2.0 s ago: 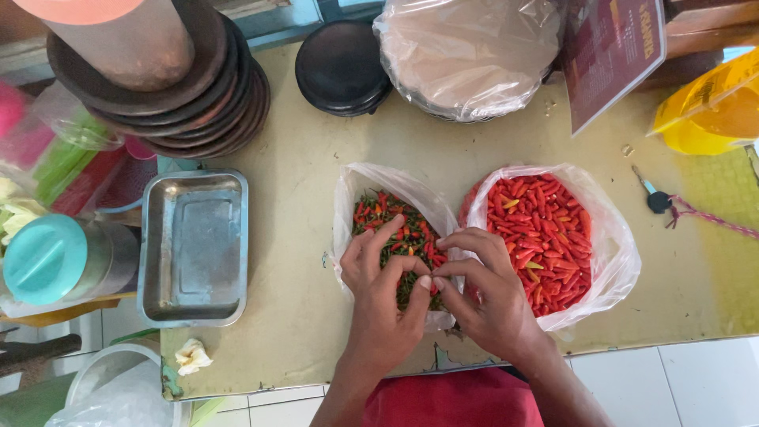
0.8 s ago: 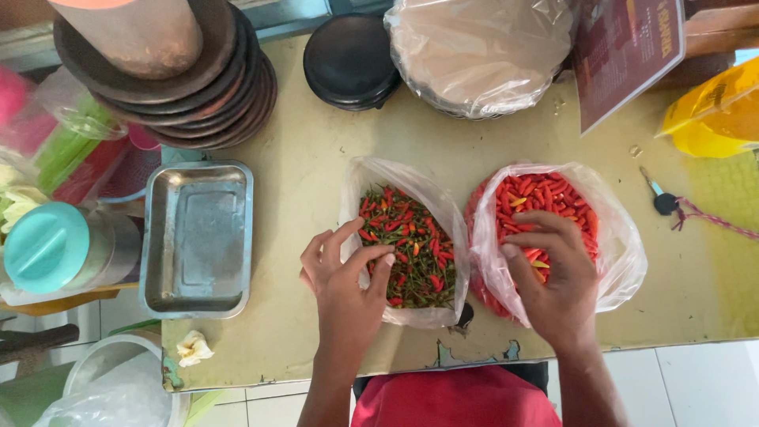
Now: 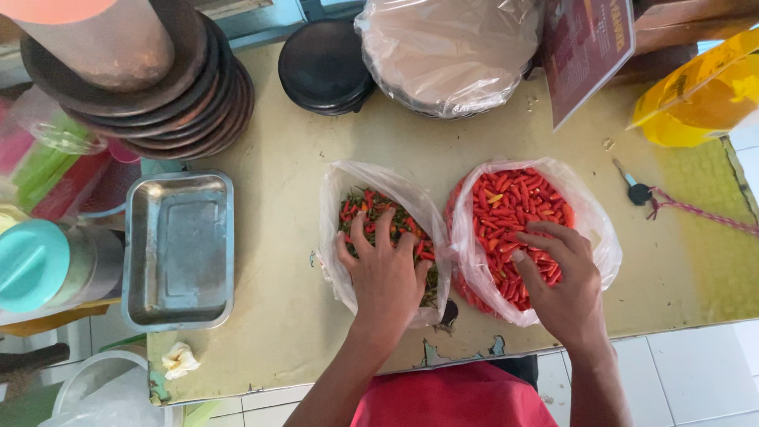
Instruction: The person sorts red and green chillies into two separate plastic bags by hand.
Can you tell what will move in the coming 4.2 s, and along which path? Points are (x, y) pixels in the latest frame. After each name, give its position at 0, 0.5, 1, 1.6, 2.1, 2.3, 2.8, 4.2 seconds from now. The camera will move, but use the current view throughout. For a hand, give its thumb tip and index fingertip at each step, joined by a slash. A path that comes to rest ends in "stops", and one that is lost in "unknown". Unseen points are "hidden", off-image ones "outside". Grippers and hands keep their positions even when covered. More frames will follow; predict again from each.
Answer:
small red chilli: hidden (416, 252) (411, 261) (404, 268) (453, 237) hidden hidden hidden
left hand: (426, 265)/(410, 247) (421, 261)/(411, 250) (400, 266)/(401, 254) (398, 268)/(398, 265) (383, 252)/(379, 245) (394, 269)/(388, 255) (411, 279)/(407, 272) (421, 274)/(419, 269)
right hand: (519, 255)/(522, 235) (497, 262)/(503, 251) (415, 268)/(413, 248) (413, 273)/(414, 265) (459, 249)/(453, 245) (501, 236)/(505, 228) (522, 245)/(528, 233) (449, 284)/(446, 270)

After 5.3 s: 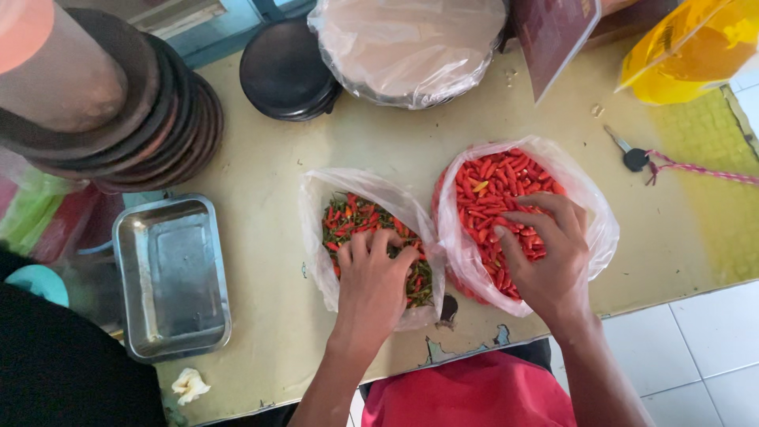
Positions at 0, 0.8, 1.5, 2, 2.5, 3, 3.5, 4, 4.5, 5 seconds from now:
small red chilli: hidden hidden (416, 276) (420, 275) (418, 279) (473, 241) hidden hidden hidden hidden
small red chilli: hidden hidden hidden hidden hidden hidden hidden hidden (414, 258) (424, 273)
left hand: (399, 274)/(413, 257) (413, 271)/(417, 254) (411, 288)/(398, 271) (414, 282)/(406, 270) (406, 284)/(401, 278) (358, 256)/(352, 248) (407, 276)/(406, 265) (391, 266)/(387, 260) (418, 270)/(410, 262) (412, 275)/(411, 271)
right hand: (500, 233)/(507, 218) (508, 226)/(524, 204) (426, 281)/(426, 258) (429, 279)/(425, 266) (422, 286)/(420, 269) (464, 255)/(464, 237) (491, 239)/(490, 220) (496, 234)/(510, 202) (419, 286)/(420, 254) (426, 279)/(429, 262)

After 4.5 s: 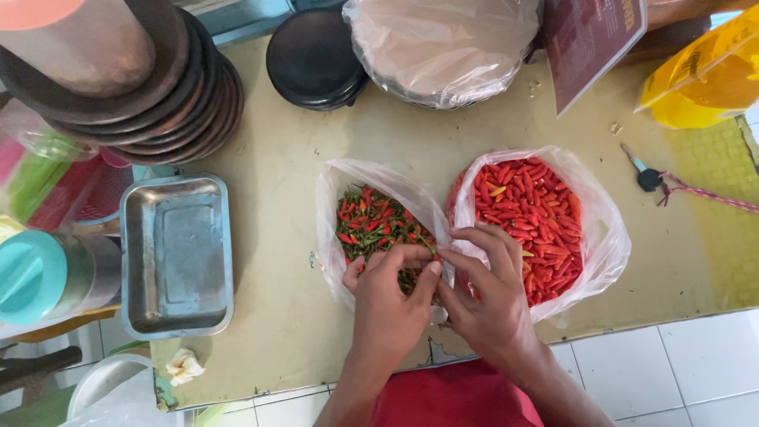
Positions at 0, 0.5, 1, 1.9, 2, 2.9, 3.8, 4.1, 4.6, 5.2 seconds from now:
small red chilli: (435, 254) (445, 270) (435, 278) hidden hidden hidden hidden hidden hidden hidden
small red chilli: hidden hidden hidden hidden hidden hidden (458, 275) (451, 277) (446, 278) (485, 251)
left hand: (437, 267)/(429, 258) (433, 271)/(431, 267) (423, 278)/(422, 274) (375, 260)/(363, 261) (374, 263)/(376, 256) (402, 264)/(394, 258) (449, 280)/(439, 271) (437, 280)/(431, 271) (432, 280)/(431, 277) (386, 257)/(390, 254)
right hand: (437, 282)/(443, 250) (445, 276)/(451, 259) (435, 288)/(438, 272) (506, 241)/(514, 232) (510, 239)/(520, 230) (518, 233)/(541, 209) (457, 281)/(454, 259) (450, 288)/(453, 266) (447, 289)/(451, 270) (486, 262)/(483, 251)

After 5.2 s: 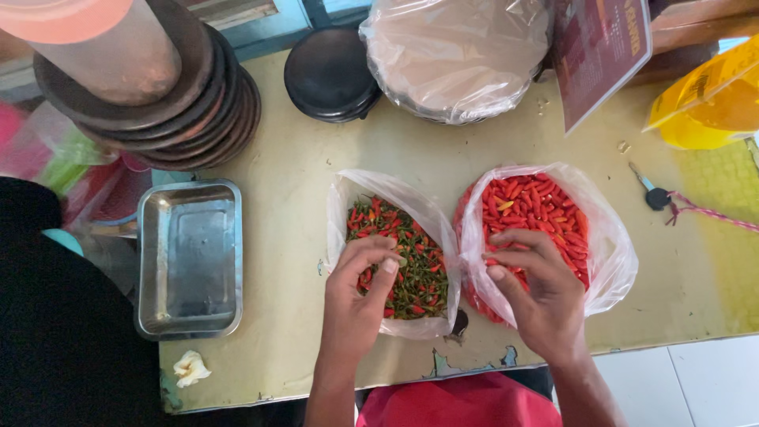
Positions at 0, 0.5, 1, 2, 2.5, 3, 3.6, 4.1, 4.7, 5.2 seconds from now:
orange-red chilli: hidden hidden hidden (416, 234) (441, 264) (440, 272) (475, 257) hidden hidden hidden
small red chilli: hidden hidden hidden hidden hidden hidden (420, 259) (442, 263) (455, 276) (453, 286)
left hand: (393, 265)/(397, 262) (416, 258)/(405, 255) (414, 254)/(423, 241) (410, 239)/(406, 233) (430, 267)/(423, 260) (434, 269)/(427, 262) (409, 256)/(409, 249) (431, 261)/(428, 258) (446, 273)/(445, 272) (443, 280)/(463, 257)
right hand: (492, 272)/(489, 261) (540, 251)/(547, 236) (542, 249)/(548, 234) (537, 251)/(545, 236) (452, 275)/(454, 248) (443, 279)/(443, 264) (476, 274)/(470, 261) (499, 260)/(509, 236) (460, 285)/(465, 269) (460, 295)/(459, 284)

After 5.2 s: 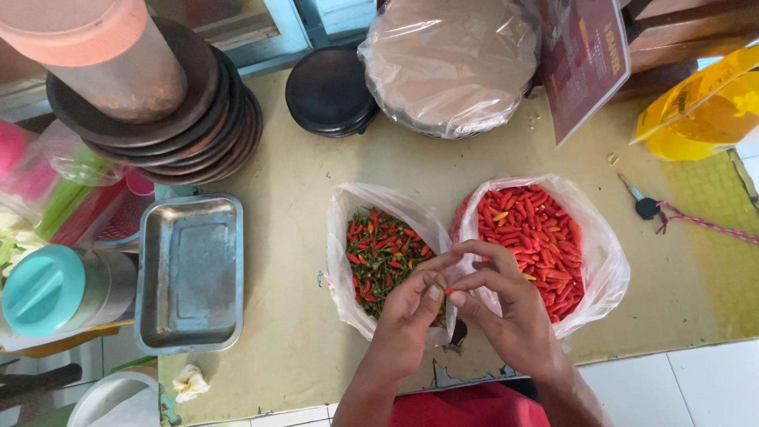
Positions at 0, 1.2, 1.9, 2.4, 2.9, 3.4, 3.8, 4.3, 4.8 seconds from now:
small red chilli: (448, 292) (461, 285) (450, 290) (444, 282) (437, 291) (434, 292) (464, 274) hidden hidden
left hand: (438, 286)/(458, 264) (457, 289)/(449, 279) (436, 293)/(435, 291) (436, 293)/(428, 285) (428, 292)/(426, 288) (422, 291)/(423, 289) (392, 273)/(388, 284) (390, 233)/(384, 228) (365, 269)/(361, 267)
right hand: (455, 301)/(454, 289) (466, 294)/(464, 279) (451, 300)/(454, 286) (449, 292)/(451, 277) (441, 299)/(444, 282) (441, 299)/(445, 286) (461, 286)/(467, 273) (531, 267)/(540, 259) (499, 266)/(508, 251)

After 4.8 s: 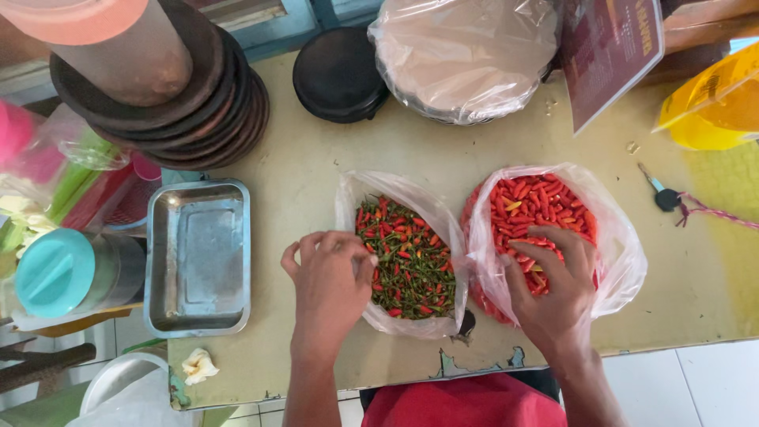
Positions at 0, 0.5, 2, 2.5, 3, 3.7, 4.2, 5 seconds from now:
small red chilli: hidden hidden (447, 277) (452, 273) (448, 280) (505, 254) hidden hidden
left hand: (371, 261)/(368, 259) (373, 233)/(379, 231) (433, 278)/(432, 255) (441, 279)/(435, 273) (439, 288)/(434, 279) (397, 258)/(396, 251) (407, 260)/(401, 252) (432, 268)/(426, 261)
right hand: (510, 259)/(519, 244) (508, 261)/(516, 248) (448, 286)/(450, 265) (455, 284)/(458, 265) (454, 288)/(457, 271) (504, 266)/(513, 251) (539, 255)/(544, 245) (474, 282)/(475, 265)

